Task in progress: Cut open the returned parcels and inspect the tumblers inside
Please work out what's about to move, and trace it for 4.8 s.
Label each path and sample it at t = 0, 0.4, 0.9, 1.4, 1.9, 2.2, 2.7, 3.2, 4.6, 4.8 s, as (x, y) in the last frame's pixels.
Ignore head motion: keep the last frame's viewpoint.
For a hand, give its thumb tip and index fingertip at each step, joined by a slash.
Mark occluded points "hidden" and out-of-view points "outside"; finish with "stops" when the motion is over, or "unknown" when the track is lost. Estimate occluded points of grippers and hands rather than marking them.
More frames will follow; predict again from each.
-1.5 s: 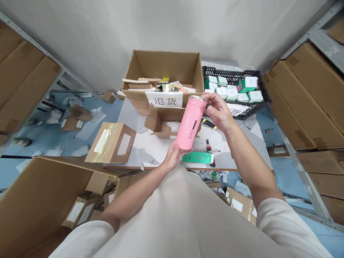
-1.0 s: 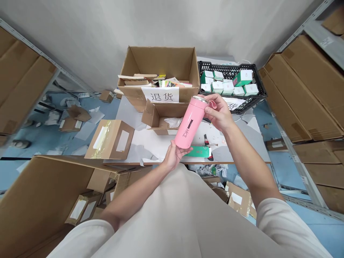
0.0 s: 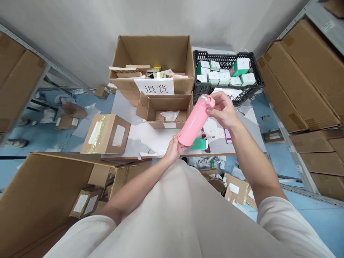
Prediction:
pink tumbler: (196, 121) (230, 127) (226, 136) (179, 139) (176, 139) (175, 139) (174, 139) hidden hidden hidden
green and white product box: (198, 145) (192, 143) (185, 141) (174, 143) (172, 142) (174, 144) (172, 141) (172, 142) (175, 138) (175, 139)
left hand: (173, 135)/(186, 131) (199, 151)/(201, 138) (182, 150)/(182, 134) (174, 153)/(174, 140) (174, 152)/(174, 139) (175, 151)/(173, 138) (175, 149)/(173, 137) (173, 150)/(173, 138) (174, 145)/(171, 133) (173, 145)/(172, 133)
right hand: (208, 114)/(211, 101) (242, 127)/(255, 121) (238, 142)/(254, 138) (185, 145)/(193, 138) (183, 146)/(186, 139) (178, 146)/(177, 139) (175, 147)/(173, 141) (174, 143)/(172, 140) (177, 144)/(174, 140) (176, 149)/(173, 142)

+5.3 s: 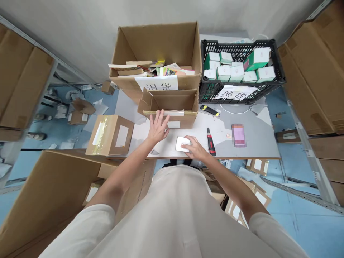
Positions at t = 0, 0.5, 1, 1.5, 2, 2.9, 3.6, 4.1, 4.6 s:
green and white product box: (183, 145) (242, 108) (253, 40) (238, 56) stops
taped cardboard parcel: (171, 109) (169, 111) (168, 114) (168, 110) (168, 115) (245, 178) (267, 227) (224, 160) (167, 123)
left hand: (170, 129)/(170, 116) (170, 123)/(171, 110) (169, 125)/(171, 114) (165, 123)/(169, 114) (156, 132)/(147, 119) (214, 180)/(223, 147) (243, 201)/(252, 190) (207, 152)/(206, 133) (155, 130)/(148, 120)
right hand: (185, 151)/(181, 147) (252, 120)/(260, 108) (253, 35)/(261, 28) (232, 59)/(237, 54) (188, 135)/(193, 120) (237, 210)/(288, 236) outside (268, 207)/(301, 185) (187, 127)/(191, 114)

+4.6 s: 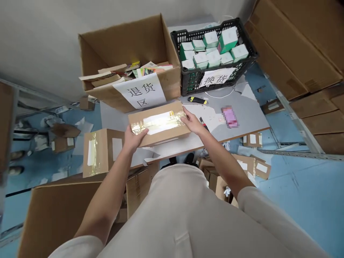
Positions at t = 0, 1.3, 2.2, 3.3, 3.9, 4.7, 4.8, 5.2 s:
taped cardboard parcel: (159, 123) (158, 134) (159, 133) (161, 133) stops
red and black utility knife: (204, 124) (202, 127) (154, 134) (202, 131) (199, 132) (199, 140) (203, 144) (213, 145)
left hand: (148, 134)/(139, 126) (155, 146)/(156, 139) (158, 149)/(157, 140) (161, 148)/(158, 137) (173, 148)/(162, 127) (173, 148)/(163, 127) (173, 147)/(162, 126) (164, 134)/(156, 121)
right hand: (179, 122)/(180, 109) (203, 131)/(207, 124) (156, 134)/(142, 136) (204, 135)/(201, 124) (200, 135)/(194, 126) (197, 145)/(193, 134) (198, 148)/(194, 139) (210, 147)/(209, 141)

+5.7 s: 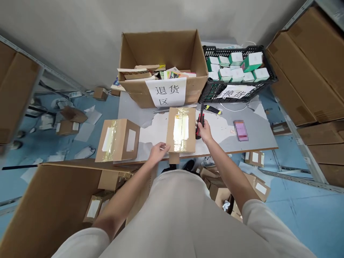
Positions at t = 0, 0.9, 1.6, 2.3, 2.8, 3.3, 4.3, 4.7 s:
red and black utility knife: (200, 122) (210, 132) (214, 148) (214, 141) (215, 150) (211, 153) (211, 158) (222, 162)
left hand: (167, 144)/(165, 143) (164, 132)/(158, 131) (185, 151)/(182, 128) unknown
right hand: (198, 121)/(199, 119) (208, 130)/(209, 130) (214, 151)/(213, 140) (215, 145)/(208, 136) (210, 148)/(205, 139) (209, 151)/(208, 141) (209, 159)/(209, 148) (219, 162)/(226, 152)

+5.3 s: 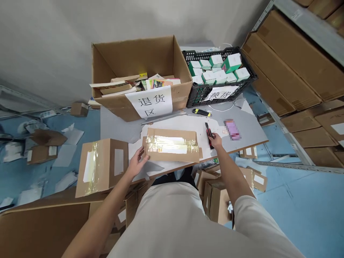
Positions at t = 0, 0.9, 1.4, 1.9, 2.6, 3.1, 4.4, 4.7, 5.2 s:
taped cardboard parcel: (171, 145) (172, 144) (228, 148) (281, 219) (265, 216) hidden hidden hidden hidden
taped cardboard parcel: (103, 166) (103, 166) (103, 166) (103, 166) (103, 166) (103, 166) (176, 143) stops
left hand: (148, 155)/(144, 146) (160, 149)/(152, 143) (200, 139)/(193, 133) (271, 194)/(266, 189) (208, 160)/(202, 156) (111, 202)/(115, 196) (160, 151)/(158, 145) (165, 153)/(154, 146) (163, 157)/(161, 151)
right hand: (210, 138)/(211, 134) (193, 144)/(194, 129) (282, 172)/(284, 149) (296, 255)/(304, 248) (263, 193)/(264, 187) (164, 148)/(160, 142) (195, 150)/(197, 146) (195, 150)/(197, 144) (193, 149)/(193, 142)

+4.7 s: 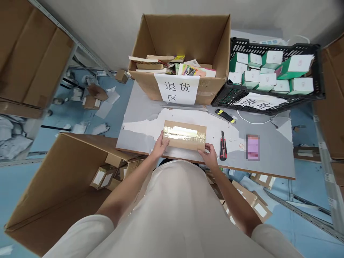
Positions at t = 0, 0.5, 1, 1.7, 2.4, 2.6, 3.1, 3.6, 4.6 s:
left hand: (170, 141)/(163, 130) (167, 143)/(168, 138) (166, 133)/(168, 135) (165, 147)/(167, 142) (163, 128)/(164, 136) (160, 134)/(164, 133) (165, 140)/(166, 138) (167, 130)/(167, 136) (166, 131)/(165, 137)
right hand: (199, 151)/(203, 145) (198, 149)/(202, 142) (202, 140)/(200, 139) (198, 152)/(199, 148) (206, 137)/(202, 141) (206, 144)/(205, 140) (200, 145)/(200, 143) (203, 136)/(200, 141) (204, 135)/(203, 142)

